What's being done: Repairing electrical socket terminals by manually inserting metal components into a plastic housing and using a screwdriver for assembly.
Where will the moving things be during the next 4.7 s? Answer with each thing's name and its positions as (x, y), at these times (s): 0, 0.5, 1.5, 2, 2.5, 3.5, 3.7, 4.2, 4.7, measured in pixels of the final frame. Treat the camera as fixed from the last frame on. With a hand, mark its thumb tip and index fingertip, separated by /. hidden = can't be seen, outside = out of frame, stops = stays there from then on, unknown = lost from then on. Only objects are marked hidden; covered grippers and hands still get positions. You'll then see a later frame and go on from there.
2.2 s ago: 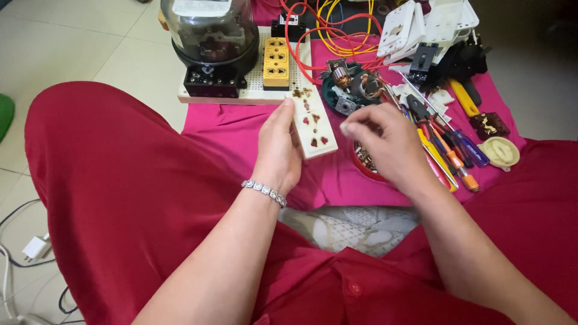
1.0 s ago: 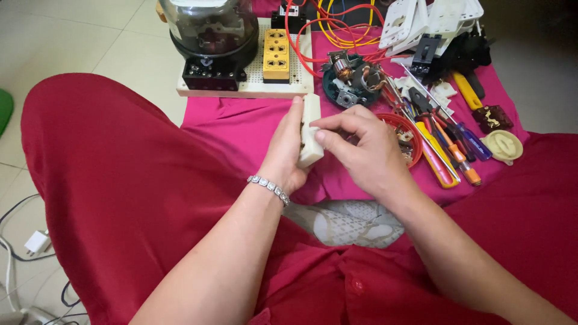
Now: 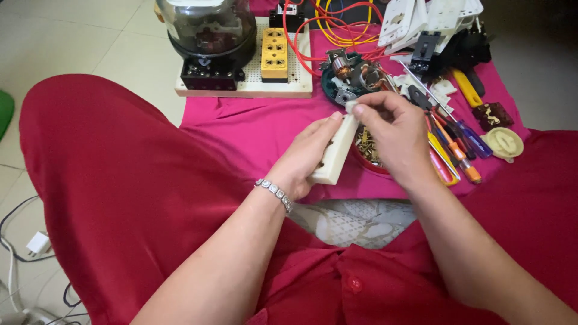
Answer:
cream plastic socket housing: (336, 150) (325, 141) (313, 137) (300, 131) (305, 132) (317, 143) (302, 133) (295, 129) (305, 132)
small white wad of tissue: (351, 107) (336, 113) (320, 132) (308, 136) (319, 134) (323, 128) (310, 136) (303, 141) (312, 138)
left hand: (337, 112)/(335, 119) (318, 104)/(318, 116) (301, 100)/(302, 112) (291, 99)/(284, 109) (294, 99)/(287, 110) (307, 107)/(302, 118) (289, 101)/(284, 113) (284, 96)/(278, 108) (292, 99)/(293, 110)
right hand: (356, 113)/(356, 104) (342, 119)/(344, 109) (322, 136)/(321, 128) (312, 142)/(311, 135) (322, 151)/(322, 123) (327, 133)/(327, 124) (317, 144)/(314, 132) (310, 148)/(306, 137) (316, 146)/(315, 133)

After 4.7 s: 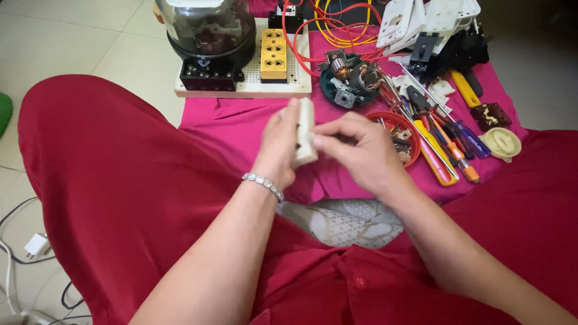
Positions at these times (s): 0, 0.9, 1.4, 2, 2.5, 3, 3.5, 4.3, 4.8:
cream plastic socket housing: (304, 132) (324, 142) (303, 130) (312, 126) (292, 120) (287, 126) (284, 127) (301, 118) (311, 126)
small white wad of tissue: (312, 137) (339, 115) (306, 146) (327, 116) (311, 125) (306, 128) (303, 130) (308, 139) hidden
left hand: (292, 98)/(293, 110) (319, 107)/(316, 115) (287, 96)/(291, 107) (310, 87)/(325, 110) (258, 93)/(293, 103) (250, 112)/(285, 114) (248, 114)/(283, 116) (286, 78)/(287, 87) (295, 91)/(302, 99)
right hand: (316, 145)/(314, 132) (343, 119)/(344, 111) (311, 145)/(311, 137) (332, 120)/(334, 111) (317, 132)/(319, 124) (308, 135)/(312, 129) (303, 136)/(310, 130) (311, 145)/(314, 137) (321, 140)/(320, 132)

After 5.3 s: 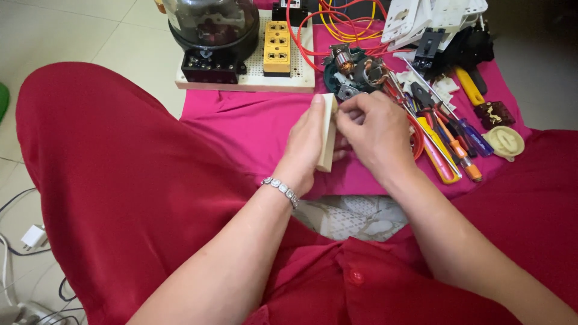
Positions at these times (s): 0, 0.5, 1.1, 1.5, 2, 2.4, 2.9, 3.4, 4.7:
cream plastic socket housing: (327, 132) (330, 132) (319, 131) (329, 137) (312, 123) (329, 104) (339, 97) (335, 103) (322, 102)
left hand: (319, 94)/(323, 105) (323, 95)/(329, 106) (311, 93)/(316, 104) (325, 99)/(332, 110) (303, 90)/(306, 95) (323, 89)/(324, 79) (336, 86)/(338, 61) (328, 85)/(336, 62) (310, 78)/(319, 63)
right hand: (337, 117)/(341, 114) (342, 115)/(346, 111) (325, 140)/(324, 130) (336, 128)/(337, 121) (316, 151)/(314, 146) (320, 150)/(319, 152) (318, 141)/(320, 148) (320, 145)/(324, 150) (318, 147)/(320, 143)

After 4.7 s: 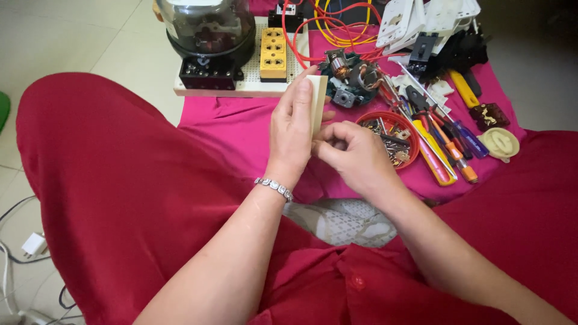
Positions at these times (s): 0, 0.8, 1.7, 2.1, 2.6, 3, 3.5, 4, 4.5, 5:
cream plastic socket housing: (318, 107) (320, 104) (320, 100) (311, 95) (326, 105) (330, 105) stops
small white wad of tissue: hidden hidden hidden (312, 156) (350, 119) (342, 112) (334, 133) (329, 130) (331, 123) (332, 117)
left hand: (305, 83)/(314, 68) (310, 85)/(316, 74) (312, 86)/(318, 73) (301, 77)/(305, 62) (260, 70)/(324, 69) (290, 69)/(332, 64) (303, 80)/(327, 76) (293, 78)/(322, 73) (289, 77)/(323, 71) (289, 77)/(332, 73)
right hand: (315, 150)/(317, 147) (314, 153)/(312, 148) (318, 155)/(310, 147) (310, 145)/(302, 136) (346, 126)/(346, 114) (342, 122)/(346, 110) (330, 126)/(330, 121) (329, 127)/(326, 122) (338, 128)/(338, 121) (336, 120)/(343, 117)

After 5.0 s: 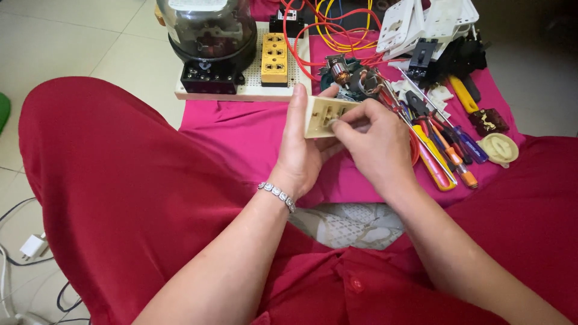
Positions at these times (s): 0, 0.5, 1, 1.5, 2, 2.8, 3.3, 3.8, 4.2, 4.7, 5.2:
cream plastic socket housing: (330, 116) (331, 114) (326, 113) (330, 107) (331, 113) (306, 101) (309, 109) stops
small white wad of tissue: (332, 124) (337, 127) (338, 123) (363, 100) (371, 95) (378, 141) stops
red-handled screwdriver: (410, 125) (410, 125) (410, 125) (410, 125) (410, 125) (410, 125) (422, 133) (429, 111) (522, 80) (489, 104) (452, 130)
left hand: (290, 84)/(332, 80) (291, 81)/(331, 76) (279, 84)/(326, 77) (287, 94)/(321, 79) (304, 93)/(320, 88) (290, 101)/(303, 96) (292, 106)/(310, 101) stops
right hand: (336, 126)/(343, 124) (339, 129)/(342, 125) (344, 127)/(345, 122) (374, 106)/(374, 97) (379, 105)/(381, 97) (443, 127)/(447, 132) (420, 153)/(431, 144) (441, 114)/(425, 114) (547, 62)/(537, 59) (431, 125)/(433, 120) (453, 112)/(455, 104)

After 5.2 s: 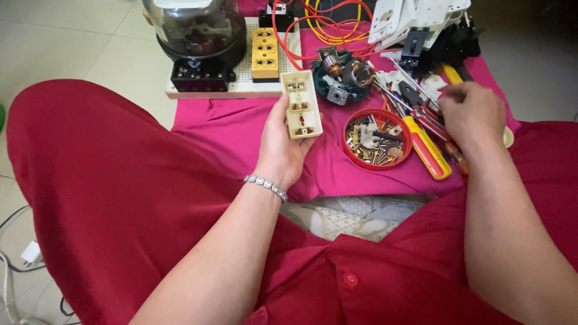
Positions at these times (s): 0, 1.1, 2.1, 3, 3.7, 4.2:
cream plastic socket housing: (302, 104) (271, 101) (267, 101) (269, 104) (274, 109) (273, 109)
blue-handled screwdriver: (436, 105) (361, 138) (337, 171) (338, 174) (339, 169) (342, 175)
left hand: (283, 100)/(303, 96) (250, 99)/(272, 92) (247, 90)/(267, 95) (250, 92)/(267, 98) (255, 97)/(272, 103) (253, 97)/(271, 103)
right hand: (445, 103)/(447, 95) (359, 167)/(351, 127) (334, 171)/(324, 155) (335, 172)/(325, 159) (339, 163)/(325, 151) (340, 168)/(328, 156)

